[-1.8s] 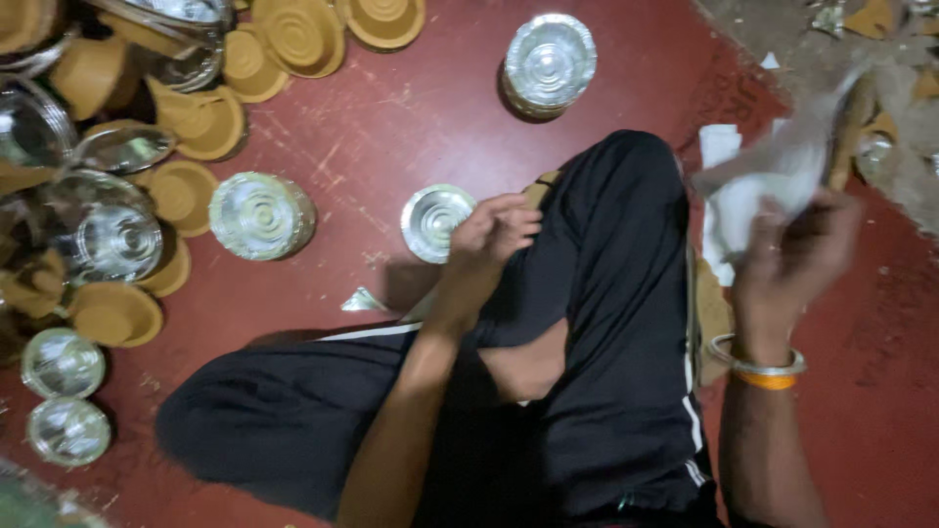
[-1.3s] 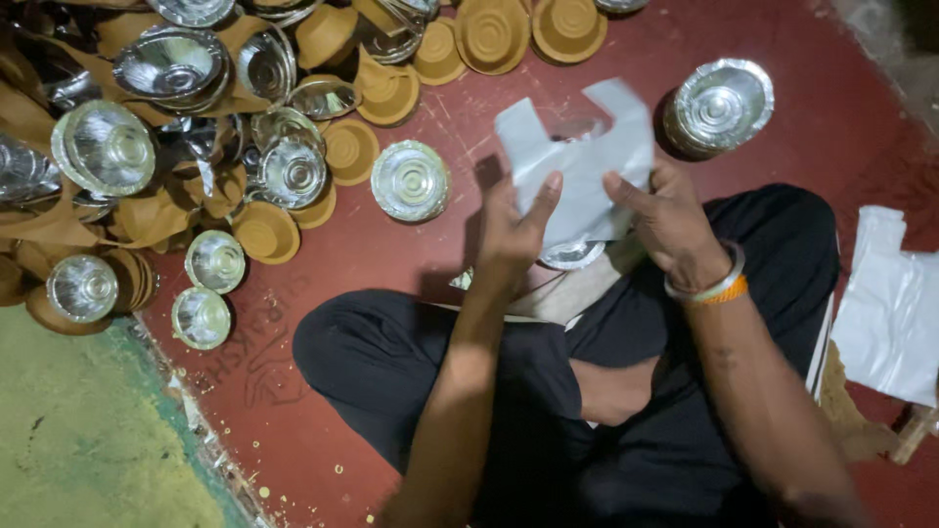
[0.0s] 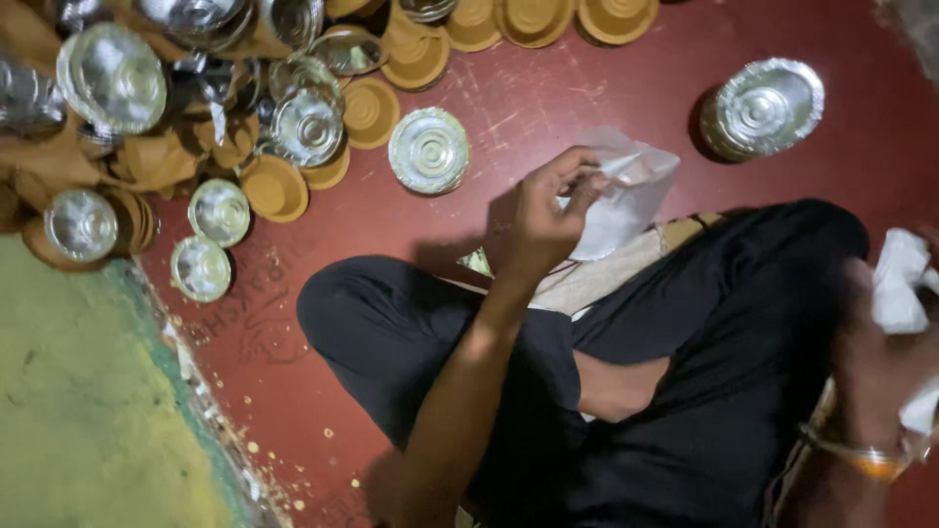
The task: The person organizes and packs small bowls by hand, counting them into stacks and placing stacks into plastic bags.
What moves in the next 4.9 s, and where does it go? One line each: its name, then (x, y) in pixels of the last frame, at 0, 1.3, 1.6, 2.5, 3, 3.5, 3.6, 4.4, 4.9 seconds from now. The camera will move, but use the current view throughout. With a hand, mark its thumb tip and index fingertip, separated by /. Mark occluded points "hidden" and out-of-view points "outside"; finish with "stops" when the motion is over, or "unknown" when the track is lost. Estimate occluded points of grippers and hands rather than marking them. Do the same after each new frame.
stack of small foil bowls: (604, 223) (604, 223) (588, 179) (622, 228) (605, 217) (608, 123) (587, 155) (615, 194) hidden
thin translucent plastic bag: (622, 195) (577, 203) (585, 179) (615, 215) (591, 211) (596, 144) (577, 172) (605, 169) hidden
left hand: (603, 177)/(606, 162) (551, 167)/(563, 179) (519, 152)/(535, 151) (610, 193)/(604, 182) (600, 165)/(588, 171) (549, 156)/(542, 169) (568, 176)/(571, 182) (615, 185)/(609, 189) (512, 100)/(513, 114)

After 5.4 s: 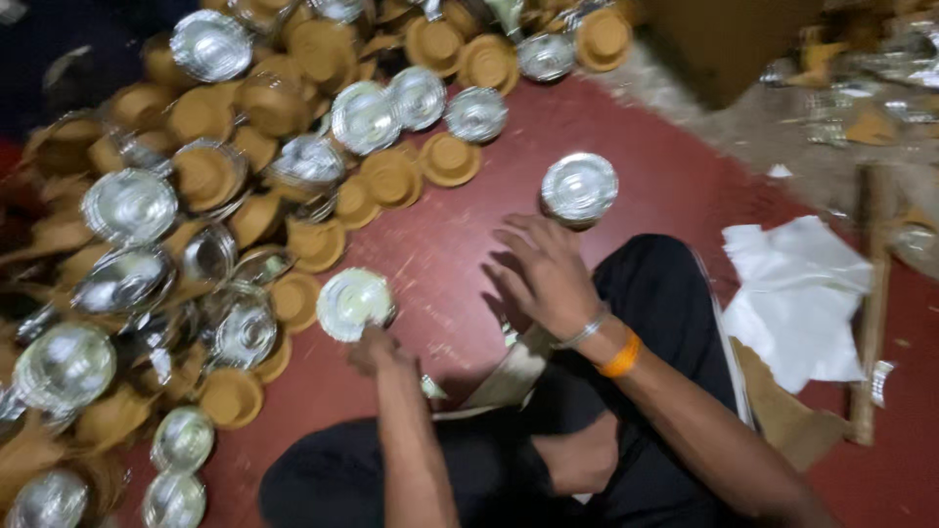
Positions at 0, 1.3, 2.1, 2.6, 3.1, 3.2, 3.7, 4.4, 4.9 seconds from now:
stack of small foil bowls: (355, 304) (417, 298) (422, 298) (423, 298) (426, 296) (424, 298) (440, 302) (366, 331) (366, 331)
crumpled translucent plastic bag: hidden hidden hidden hidden hidden hidden hidden (791, 289) (530, 249)
left hand: (366, 320)/(369, 329) (424, 313)/(366, 281) (418, 312)/(355, 284) (423, 309)/(360, 282) (424, 309)/(365, 282) (424, 310)/(365, 283) (428, 328)/(380, 287) (450, 284)/(424, 266) (477, 289)/(473, 270)
right hand: (512, 273)/(508, 233) (475, 311)/(477, 310) (482, 311)/(462, 296) (465, 312)/(458, 293) (472, 306)/(456, 284) (463, 311)/(457, 303) (458, 316)/(463, 298) (814, 292)/(828, 284) (549, 215)/(548, 221)

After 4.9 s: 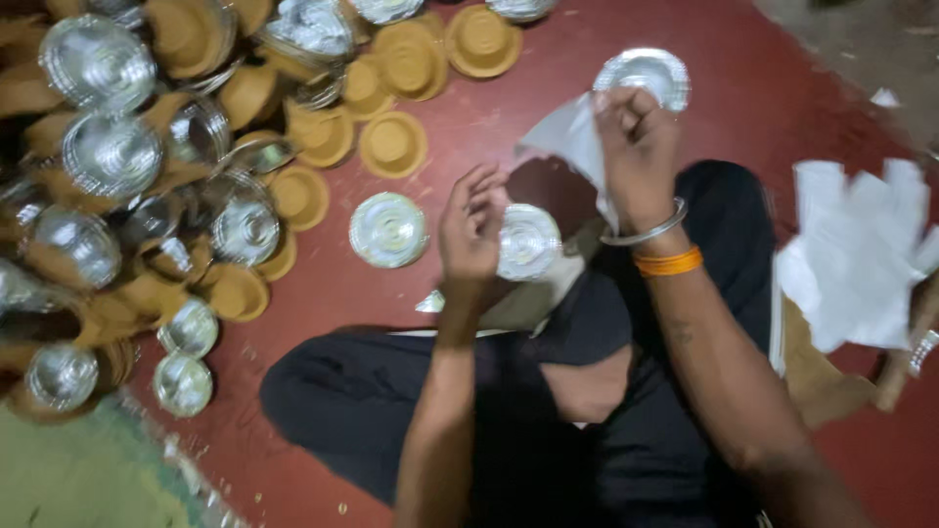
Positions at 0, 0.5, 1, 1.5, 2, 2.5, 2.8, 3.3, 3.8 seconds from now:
crumpled translucent plastic bag: (572, 144) (516, 201) (501, 219) (490, 212) (520, 218) (499, 229) (488, 218) (504, 236) (552, 185)
left hand: (503, 190)/(499, 165) (490, 207)/(491, 197) (462, 203)/(452, 189) (456, 201)/(460, 215) (493, 215)/(491, 207) (457, 195)/(473, 189) (462, 196)/(478, 195) (495, 211)/(474, 234) (443, 196)/(460, 223)
right hand: (604, 98)/(601, 107) (534, 158)/(532, 160) (510, 171)/(520, 193) (518, 186)/(528, 186) (544, 151)/(550, 188) (516, 183)/(550, 208) (497, 217)/(505, 201) (505, 213)/(504, 204) (574, 141)/(565, 157)

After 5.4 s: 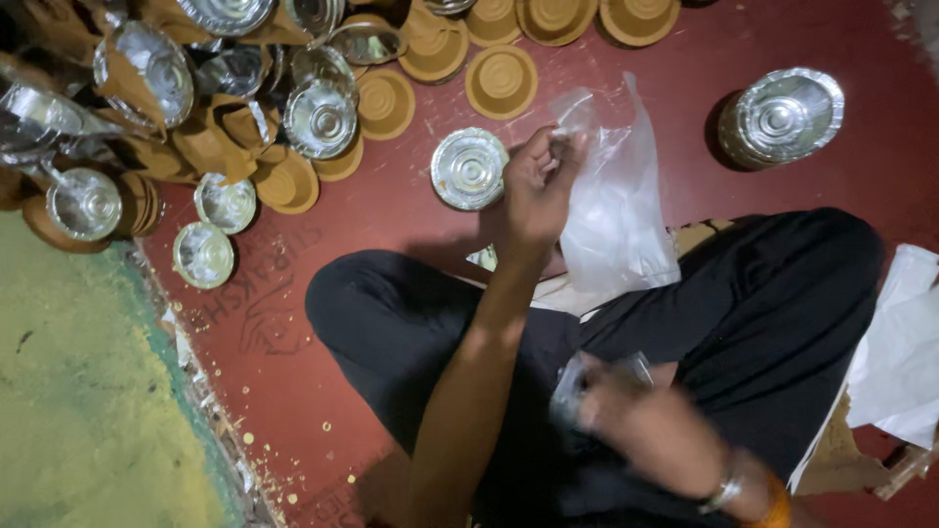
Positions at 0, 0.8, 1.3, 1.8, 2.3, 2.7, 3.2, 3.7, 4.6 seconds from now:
stack of small foil bowls: hidden hidden (609, 183) (590, 179) (596, 200) (600, 234) (621, 160) (624, 223) (630, 223)
crumpled translucent plastic bag: (590, 387) hidden hidden (604, 416) stops
thin translucent plastic bag: (613, 198) (589, 215) (603, 172) (608, 182) (601, 196) (617, 216) (614, 166) (630, 207) (632, 208)
left hand: (580, 142)/(581, 140) (533, 120)/(543, 111) (546, 138)/(556, 138) (587, 178)/(561, 179) (599, 163)/(603, 160) (626, 172)/(620, 170) (565, 150)/(561, 153) (638, 159)/(626, 173) (637, 161)/(622, 169)
right hand: (615, 424)/(595, 409) (680, 172)/(660, 191) (638, 181)/(660, 134) (666, 211)/(667, 201) (609, 225)/(600, 207) (600, 230)/(601, 211) (663, 206)/(650, 209) (638, 180)/(635, 167) (625, 194)/(627, 187)

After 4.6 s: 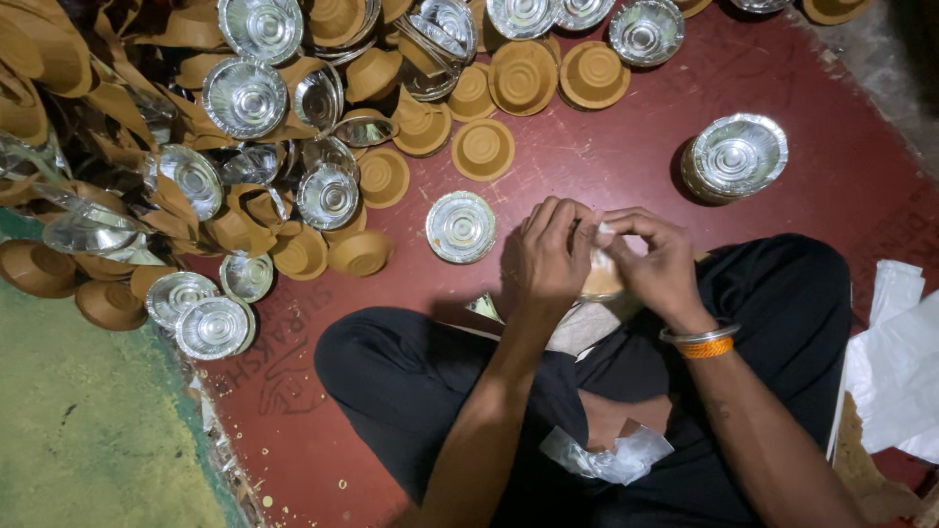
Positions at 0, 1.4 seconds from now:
left hand: (598, 218)/(586, 225) (448, 208)/(452, 213)
right hand: (598, 244)/(598, 238) (709, 164)/(771, 121)

